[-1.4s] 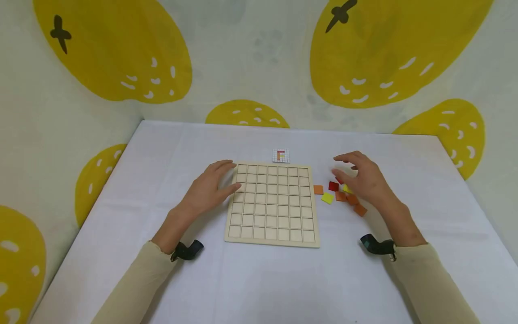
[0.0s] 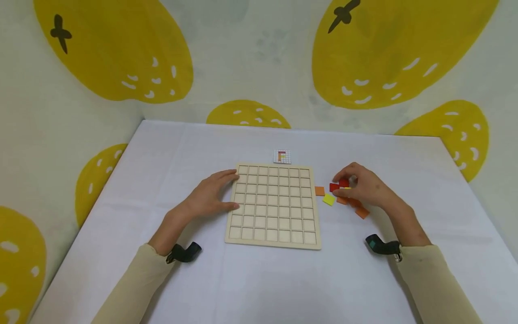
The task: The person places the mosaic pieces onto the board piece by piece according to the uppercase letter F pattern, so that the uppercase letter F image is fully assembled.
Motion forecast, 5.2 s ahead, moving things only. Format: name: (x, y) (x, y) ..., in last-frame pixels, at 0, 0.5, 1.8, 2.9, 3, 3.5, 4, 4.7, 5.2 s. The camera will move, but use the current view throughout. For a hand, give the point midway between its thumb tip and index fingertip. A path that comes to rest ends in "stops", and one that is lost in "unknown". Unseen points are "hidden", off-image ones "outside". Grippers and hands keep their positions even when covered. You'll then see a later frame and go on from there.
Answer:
red square mosaic tile: (334, 187) (333, 184) (309, 171) (287, 177) (285, 178) (276, 177) (267, 177) (262, 178) (262, 179)
right hand: (340, 188) (339, 188) (316, 175) (291, 180) (289, 180) (280, 180) (271, 180) stops

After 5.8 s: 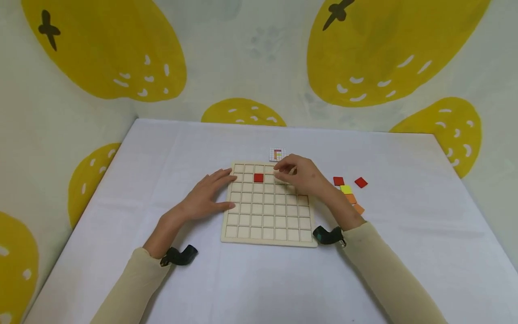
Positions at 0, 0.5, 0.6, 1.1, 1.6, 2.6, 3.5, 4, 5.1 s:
red square mosaic tile: (338, 181) (338, 181) (338, 181) (338, 181) (338, 181) (338, 181) (339, 180) (336, 177) (307, 171)
right hand: (281, 174) (302, 168) (304, 169) (317, 169) (328, 169) (342, 175) (344, 182) (343, 180) (312, 174)

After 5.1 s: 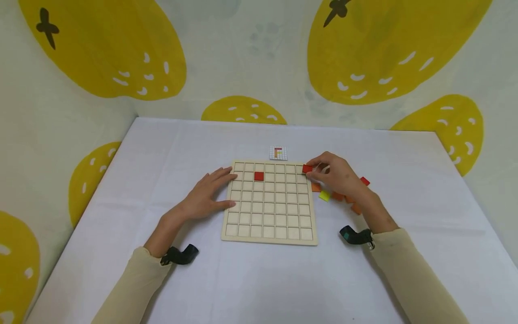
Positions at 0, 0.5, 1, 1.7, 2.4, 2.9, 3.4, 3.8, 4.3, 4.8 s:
red square mosaic tile: (308, 169) (295, 171) (284, 174) (275, 175) (268, 177) stops
right hand: (313, 172) (300, 174) (289, 177) (279, 178) (272, 179) (273, 179) (275, 179) (274, 178) (276, 178) (291, 173)

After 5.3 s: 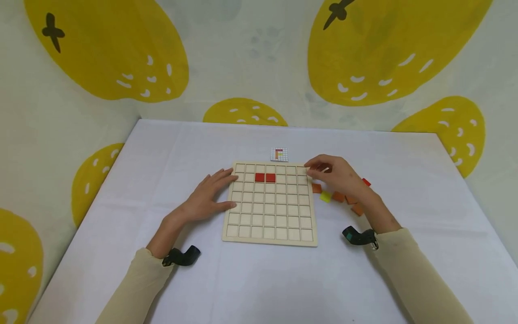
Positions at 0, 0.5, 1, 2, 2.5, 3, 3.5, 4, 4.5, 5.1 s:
red square mosaic tile: (366, 182) (366, 182) (366, 182) (366, 182) (366, 182) (363, 182) (354, 176) (332, 170) (311, 171) (290, 176)
right hand: (312, 171) (326, 173) (340, 174) (367, 180) (372, 183) (369, 184) (360, 178) (337, 173) (315, 174) (293, 179)

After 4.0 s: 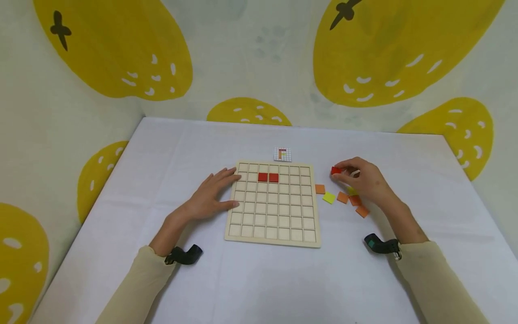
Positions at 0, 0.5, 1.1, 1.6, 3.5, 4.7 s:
red square mosaic tile: (336, 171) (314, 172) (293, 177) (287, 178) stops
right hand: (341, 174) (318, 175) (297, 180) (291, 180) (312, 177) (326, 190)

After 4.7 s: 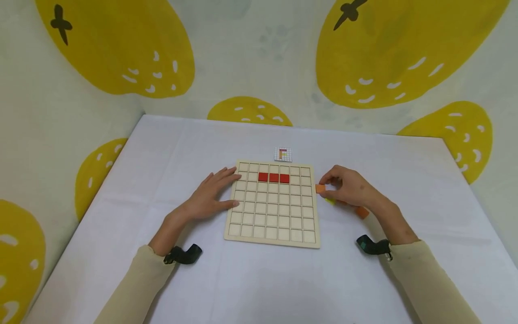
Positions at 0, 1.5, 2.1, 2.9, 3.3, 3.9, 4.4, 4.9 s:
orange square mosaic tile: (321, 189) (273, 180) (264, 185) stops
right hand: (327, 190) (277, 183) (268, 188) (267, 188) (274, 185) (321, 177) (338, 188) (342, 197)

